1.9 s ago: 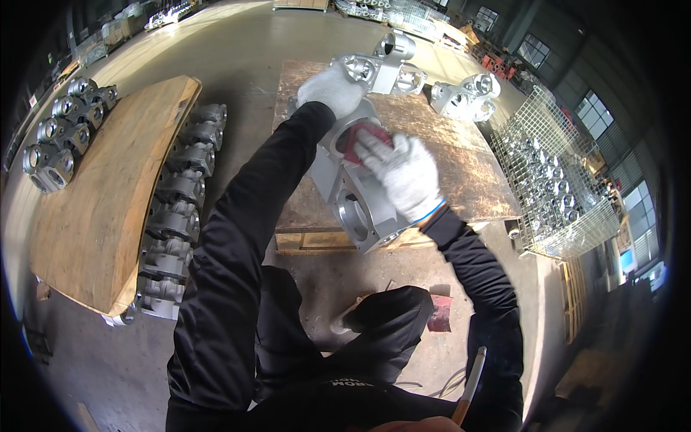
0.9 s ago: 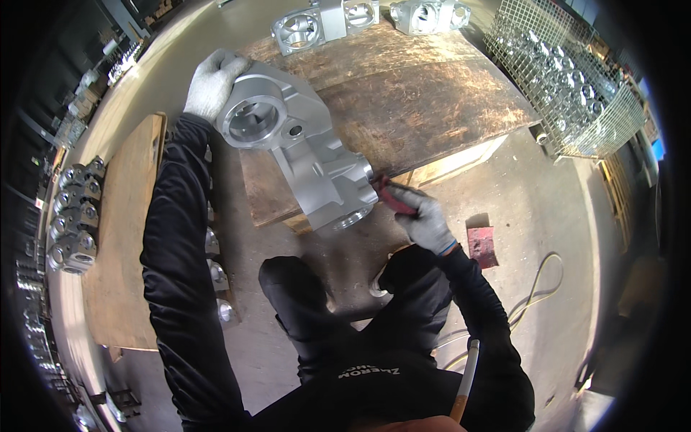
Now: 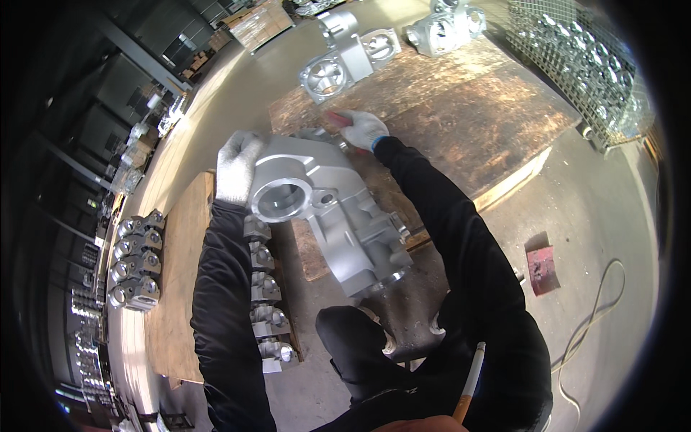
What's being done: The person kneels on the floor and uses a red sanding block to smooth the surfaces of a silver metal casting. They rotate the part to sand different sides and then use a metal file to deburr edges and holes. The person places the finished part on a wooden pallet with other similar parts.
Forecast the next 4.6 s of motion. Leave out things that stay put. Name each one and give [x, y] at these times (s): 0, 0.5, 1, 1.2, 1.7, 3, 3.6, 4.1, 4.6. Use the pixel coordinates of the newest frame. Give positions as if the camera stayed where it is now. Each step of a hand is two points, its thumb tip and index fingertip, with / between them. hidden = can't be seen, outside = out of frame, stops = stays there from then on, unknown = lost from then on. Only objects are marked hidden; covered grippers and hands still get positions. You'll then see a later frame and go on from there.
silver metal casting: [327, 207] [330, 198] [333, 195] [335, 199] [311, 201] [151, 403] [126, 388] [135, 354] [138, 319]
red sanding pad: [339, 119] [375, 138] [508, 150] hidden hidden hidden hidden hidden hidden
left hand: [259, 140]/[262, 141] [274, 137]/[268, 131] [283, 124]/[277, 119] [281, 124]/[282, 124] [296, 140]/[299, 148] [103, 372]/[126, 377] [116, 379]/[130, 384] [121, 341]/[132, 348] [132, 319]/[138, 322]
right hand: [344, 134]/[340, 121] [362, 134]/[357, 138] [495, 171]/[503, 150] [489, 257]/[491, 241] [386, 250]/[390, 247] [108, 346]/[137, 367] [116, 368]/[123, 373] [133, 337]/[140, 341] [136, 313]/[145, 319]

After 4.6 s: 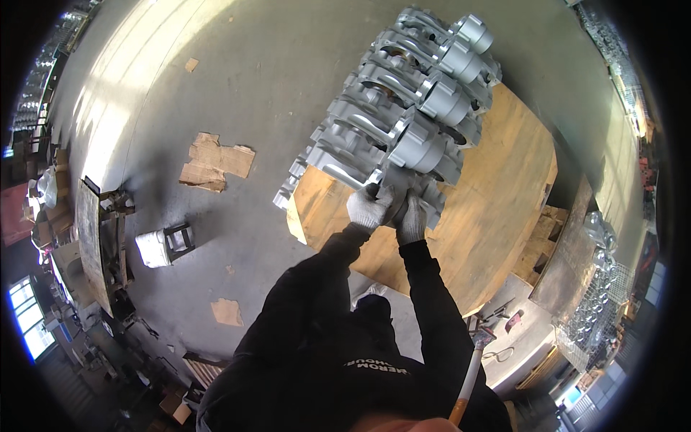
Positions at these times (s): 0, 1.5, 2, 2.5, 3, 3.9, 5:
left hand: [389, 186]/[382, 187] [280, 236]/[277, 237] [354, 309]/[346, 303] [411, 325]/[400, 318] [468, 323]/[460, 318] [503, 283]/[496, 279] [527, 267]/[527, 250]
right hand: [413, 189]/[399, 192] [439, 303]/[449, 301] outside outside [523, 431]/[544, 427] [542, 348]/[546, 346] [583, 238]/[582, 233]

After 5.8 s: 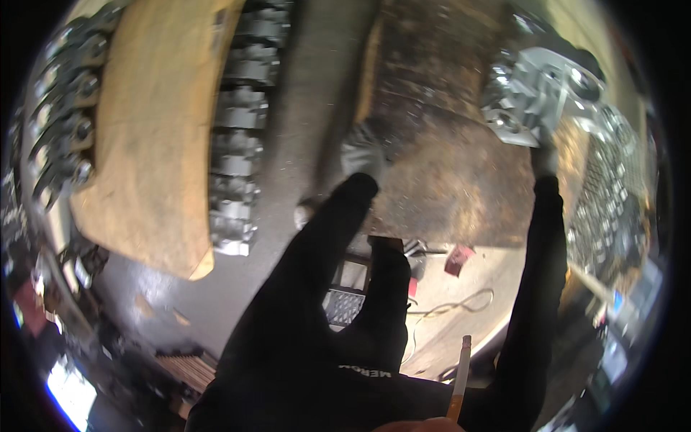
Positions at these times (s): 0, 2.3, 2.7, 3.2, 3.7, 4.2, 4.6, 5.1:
silver metal casting: [534, 92] [455, 224] [473, 258] [463, 273] [456, 282] [455, 249] stops
metal hand file: hidden [430, 250] [462, 274] [513, 235] [493, 226] [462, 238] [479, 243] [465, 240]
left hand: [379, 151]/[353, 118] [520, 252]/[535, 243] [526, 258]/[518, 242] [503, 276]/[498, 260] [504, 298]/[512, 275] [524, 260]/[517, 235] [523, 262]/[512, 237] [525, 264]/[511, 240]
right hand: [532, 137]/[534, 125] [409, 241]/[407, 246] [442, 266]/[445, 267] [472, 266]/[492, 255] [463, 259]/[480, 248] [440, 260]/[471, 251] [460, 268]/[480, 263] [454, 266]/[476, 259]

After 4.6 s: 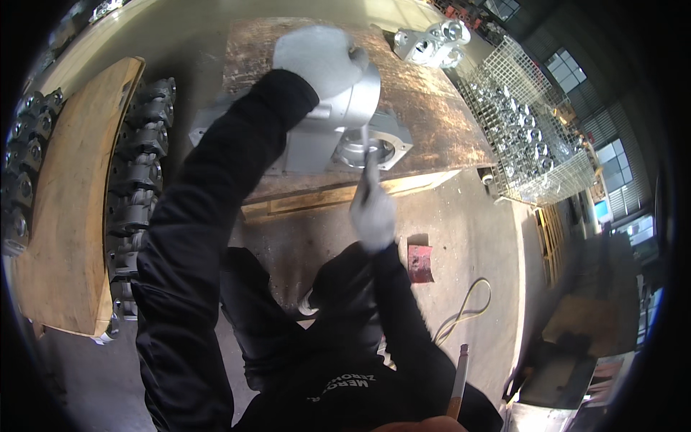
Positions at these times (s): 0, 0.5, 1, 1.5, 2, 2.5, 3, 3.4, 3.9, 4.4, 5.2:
metal hand file: [367, 151] [351, 156] [386, 133] [392, 123] [394, 130] [395, 144] [403, 144] [403, 140] [400, 123] [392, 113] [393, 120]
left hand: [355, 54]/[337, 61] [355, 51]/[335, 59] [354, 55]/[337, 54] [352, 53]/[338, 49] [352, 51]/[337, 46] [348, 51]/[332, 47] [350, 53]/[335, 48] [346, 54]/[331, 45] [335, 51]/[326, 45] [334, 54]/[328, 48] [336, 53]/[332, 48]
right hand: [362, 176]/[373, 149] [352, 175]/[363, 145] [372, 178]/[388, 149] [381, 179]/[397, 151] [385, 176]/[398, 150] [389, 179]/[394, 159] [396, 183]/[407, 156] [418, 168]/[414, 151] [418, 158]/[409, 145] [412, 150]/[406, 132] [411, 147]/[404, 136]

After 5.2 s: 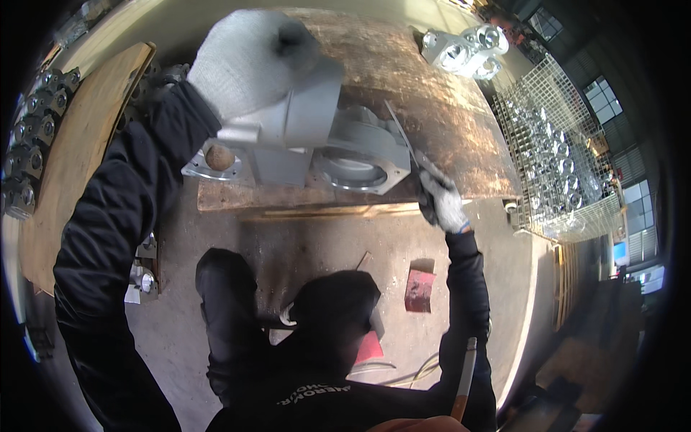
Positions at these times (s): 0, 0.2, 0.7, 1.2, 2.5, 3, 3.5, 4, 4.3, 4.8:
silver metal casting: [286, 134] [287, 133] [291, 132] [288, 140] [249, 198] [242, 195] [240, 198] [235, 175] [294, 142] [300, 133]
metal hand file: [402, 133] [396, 119] [394, 115] [399, 122] [409, 148] [354, 142] [336, 138] [369, 121] [332, 159] [326, 130]
left hand: [302, 49]/[302, 41] [302, 47]/[302, 40] [295, 53]/[300, 46] [299, 65]/[302, 52] [298, 293]/[305, 255] [300, 299]/[307, 263] [298, 284]/[308, 246] [293, 157]/[302, 133] [300, 38]/[299, 38] [285, 31]/[287, 35]
right hand: [418, 168]/[413, 154] [417, 158]/[409, 143] [408, 157]/[405, 135] [407, 154]/[404, 137] [424, 177]/[415, 162] [378, 185]/[371, 166] [362, 178]/[352, 152] [396, 177]/[390, 151] [323, 227]/[327, 189] [298, 181]/[298, 156]

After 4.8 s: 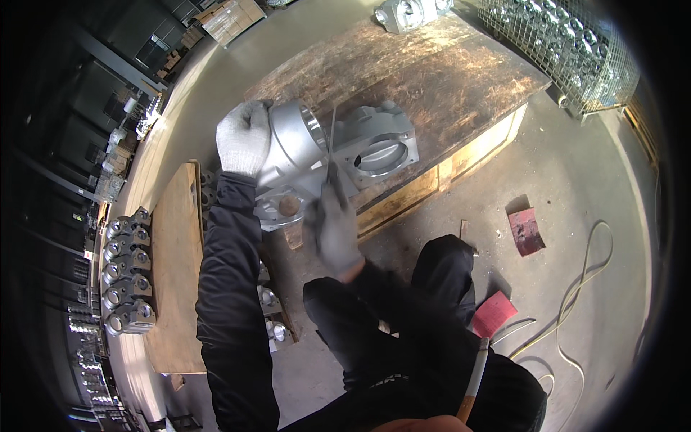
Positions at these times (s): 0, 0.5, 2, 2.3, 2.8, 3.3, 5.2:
silver metal casting: [318, 157] [317, 156] [309, 163] [303, 164] [299, 170] [306, 168] [326, 158]
metal hand file: [330, 144] [330, 148] [301, 99] [295, 94] [312, 103] [307, 103] [331, 155]
left hand: [259, 106]/[264, 105] [258, 108]/[264, 108] [261, 111]/[265, 100] [258, 101]/[240, 76] [261, 95]/[228, 74] [276, 92]/[251, 75] [341, 92]/[328, 89]
right hand: [328, 187]/[329, 172] [335, 179]/[328, 192] [341, 117]/[321, 119] [347, 114]/[328, 103] [343, 116]/[325, 98] [348, 146]/[331, 116] [338, 164]/[333, 169]

